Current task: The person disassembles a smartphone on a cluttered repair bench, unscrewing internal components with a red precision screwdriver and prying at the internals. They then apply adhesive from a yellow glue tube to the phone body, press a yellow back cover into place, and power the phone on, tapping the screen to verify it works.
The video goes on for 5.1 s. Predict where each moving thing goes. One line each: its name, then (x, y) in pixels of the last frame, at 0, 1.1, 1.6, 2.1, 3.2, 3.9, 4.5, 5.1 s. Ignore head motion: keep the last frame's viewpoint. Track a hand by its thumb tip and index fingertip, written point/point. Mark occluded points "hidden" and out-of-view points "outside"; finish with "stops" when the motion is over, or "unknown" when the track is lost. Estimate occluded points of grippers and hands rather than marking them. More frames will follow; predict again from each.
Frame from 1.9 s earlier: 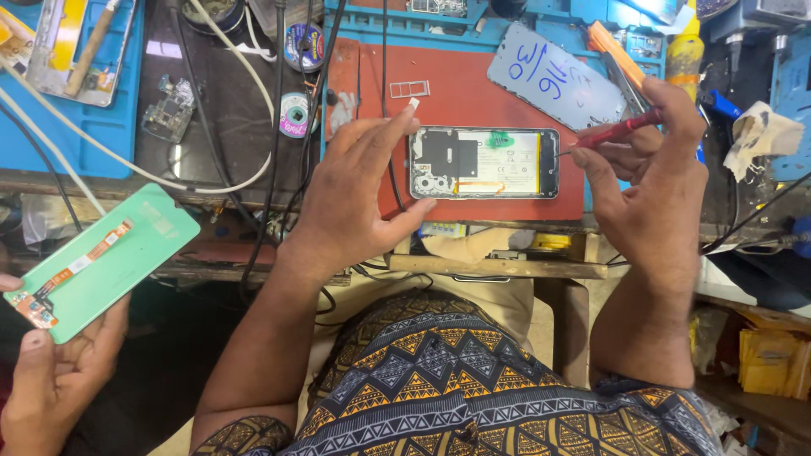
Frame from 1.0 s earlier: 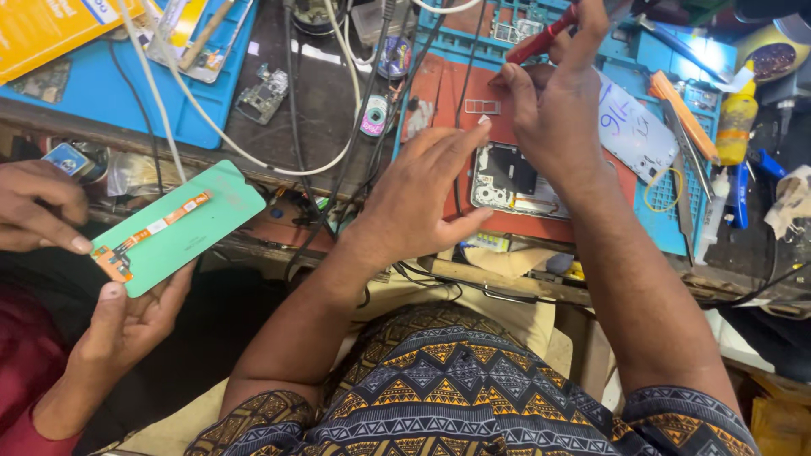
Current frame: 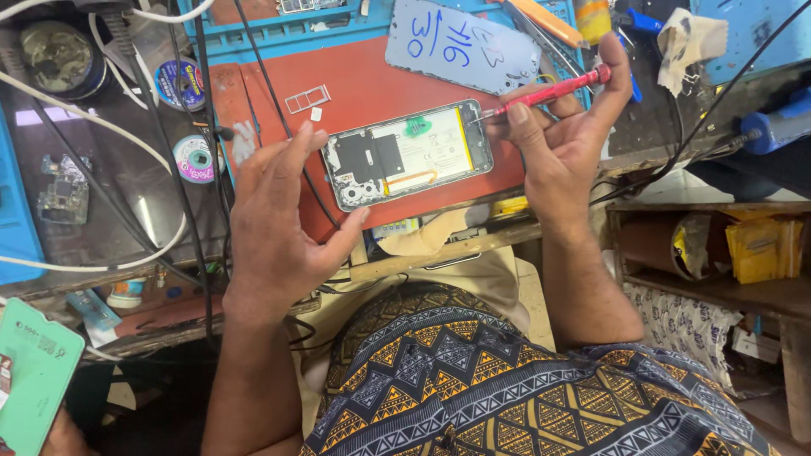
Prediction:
red precision screwdriver: (547, 94) (546, 103) (494, 112) (509, 109) (511, 117) outside outside (418, 89)
left hand: (359, 213)/(308, 123) (362, 213)/(313, 123) (362, 212)/(308, 125) (361, 211)/(309, 125) (365, 214)/(318, 124) (360, 206)/(300, 115) (359, 206)/(300, 119) (338, 174)/(313, 138)
right hand: (517, 106)/(609, 47) (508, 116)/(598, 57) (482, 122)/(510, 71) (491, 117)/(530, 58) (481, 135)/(519, 85) (364, 15)/outside (331, 5)/outside (391, 105)/(445, 19)

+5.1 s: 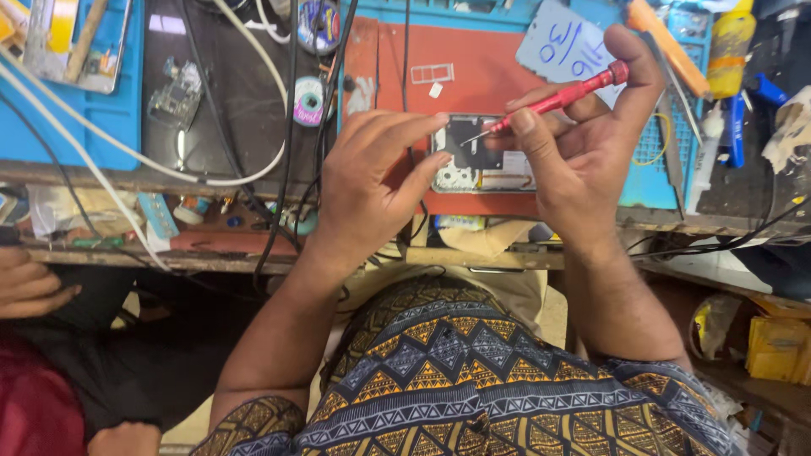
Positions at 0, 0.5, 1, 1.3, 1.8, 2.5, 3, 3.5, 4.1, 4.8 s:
red precision screwdriver: (558, 99) (538, 112) (544, 116) (546, 117) (545, 118) (555, 119) (701, 171) (674, 180) (656, 168) (653, 158)
left hand: (446, 160)/(439, 118) (459, 159)/(445, 146) (461, 162)/(446, 141) (456, 158)/(446, 145) (458, 160)/(448, 146) (458, 160)/(447, 141) (465, 203)/(451, 114) stops
right hand: (524, 108)/(614, 37) (506, 118)/(593, 53) (505, 121)/(596, 69) (507, 120)/(597, 71) (507, 124)/(597, 73) (525, 119)/(626, 65) (658, 167)/(807, 163) (630, 180)/(763, 177) (614, 174)/(717, 140) (614, 157)/(702, 120)

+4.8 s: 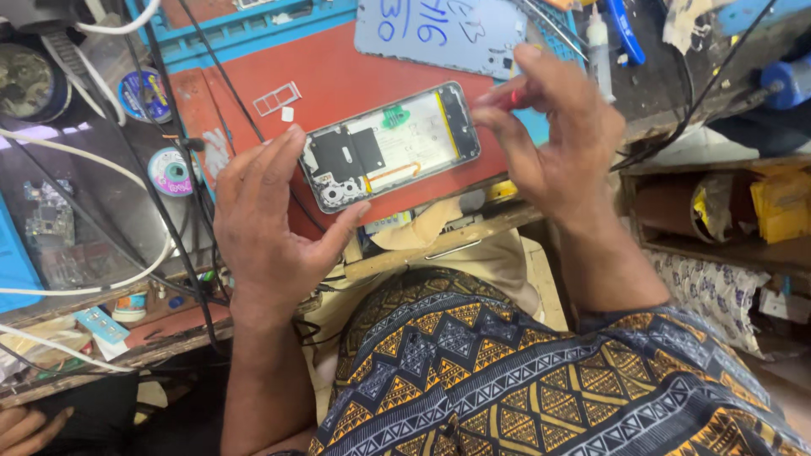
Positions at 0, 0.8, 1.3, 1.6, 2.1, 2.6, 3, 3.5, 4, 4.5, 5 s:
wooden drawer full of supplies: (114, 327) (114, 327) (114, 327) (106, 321) (120, 332) (147, 346) (125, 374) (82, 409) stops
left hand: (361, 205)/(297, 133) (361, 202)/(286, 133) (245, 311)/(255, 317) (188, 341)/(187, 326) (210, 341)/(213, 338) (223, 351)/(227, 352) (204, 368)/(210, 357) (64, 402)/(43, 397) unknown
right hand: (481, 108)/(528, 47) (468, 143)/(481, 102) (482, 127)/(482, 104) (530, 132)/(526, 115) (463, 196)/(457, 189) (417, 216)/(422, 209) (431, 194)/(318, 196) (397, 211)/(328, 212) (424, 277)/(392, 261) (424, 271)/(396, 259) (406, 293)/(384, 284)

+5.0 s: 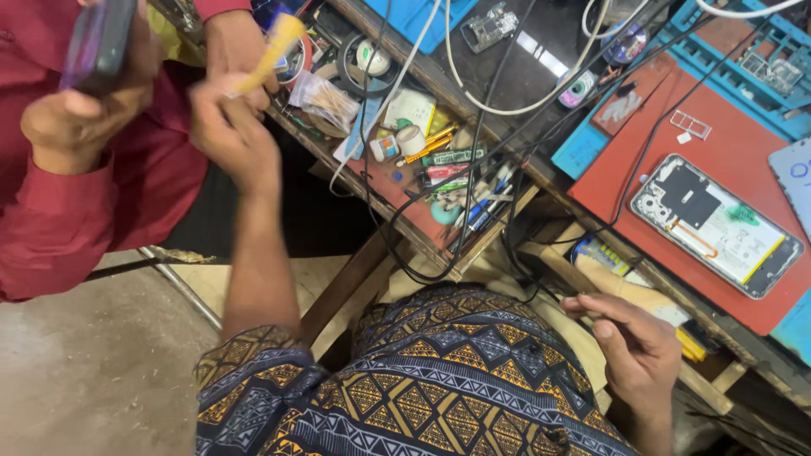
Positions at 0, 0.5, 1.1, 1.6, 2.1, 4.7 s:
yellow glue tube: (269, 57) (645, 247) (600, 320) (562, 352) (586, 328) (749, 381)
left hand: (224, 76)/(232, 65) (577, 290)/(606, 290) (571, 336)/(598, 303) (552, 322)/(573, 324) (558, 352)/(602, 328) unknown
right hand: (595, 321)/(585, 298) (588, 298)/(633, 264) (579, 346)/(593, 319) (555, 366)/(576, 326) (576, 346)/(586, 337) (751, 404)/(763, 384)

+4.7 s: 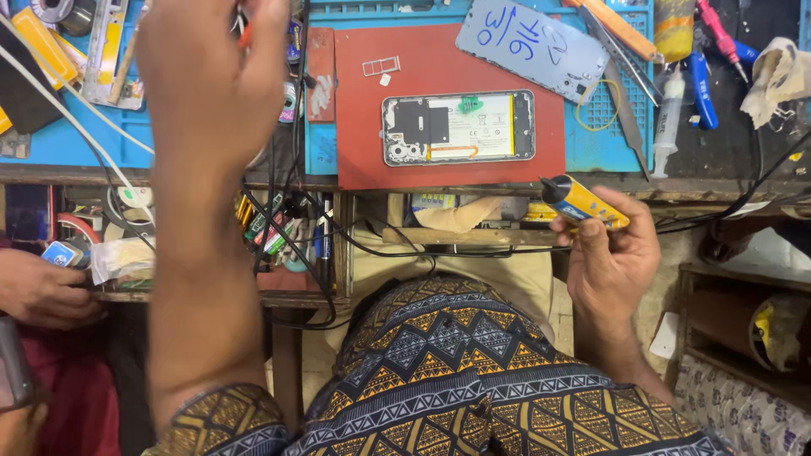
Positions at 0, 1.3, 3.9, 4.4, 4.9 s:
yellow glue tube: (583, 204) (538, 184) (687, 213) (778, 237) (795, 265)
small orange-handled screwdriver: hidden (423, 216) hidden hidden outside
beige cloth rag: (777, 81) (777, 81) (777, 81) (777, 81) (790, 59)
right hand: (591, 222)/(597, 196) (553, 198)/(559, 183) (702, 230)/(704, 215) (800, 261)/(789, 245) outside

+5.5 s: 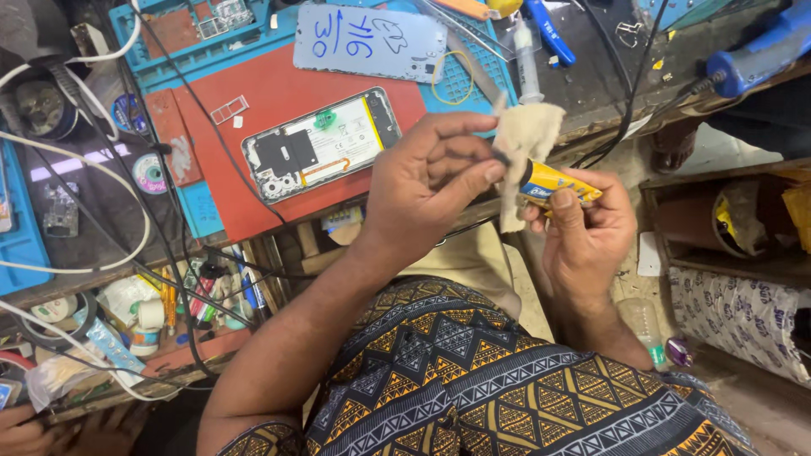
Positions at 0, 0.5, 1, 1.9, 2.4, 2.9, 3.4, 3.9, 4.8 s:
opened smartphone: (322, 144) (322, 144) (322, 144) (331, 150) (307, 177) (299, 169) stops
yellow glue tube: (555, 185) (678, 120) (675, 119) (465, 145) (430, 95) (340, 202) (316, 214) (322, 211) (332, 191)
beige cloth rag: (525, 149) (685, 38) outside (533, 16) stops
left hand: (490, 170)/(488, 123) (677, 20)/outside outside (317, 157)/(328, 121) (208, 159)/(325, 109) (260, 180)/(311, 120) (259, 175)/(312, 107) (258, 175)/(311, 104) (258, 180)/(313, 113)
right hand: (563, 192)/(568, 174) (685, 138)/(687, 134) (677, 133)/(687, 110) (477, 158)/(484, 132) (442, 97)/(451, 78) (353, 199)/(360, 177) (332, 197)/(326, 195) (342, 190)/(331, 195) (355, 171)/(345, 173)

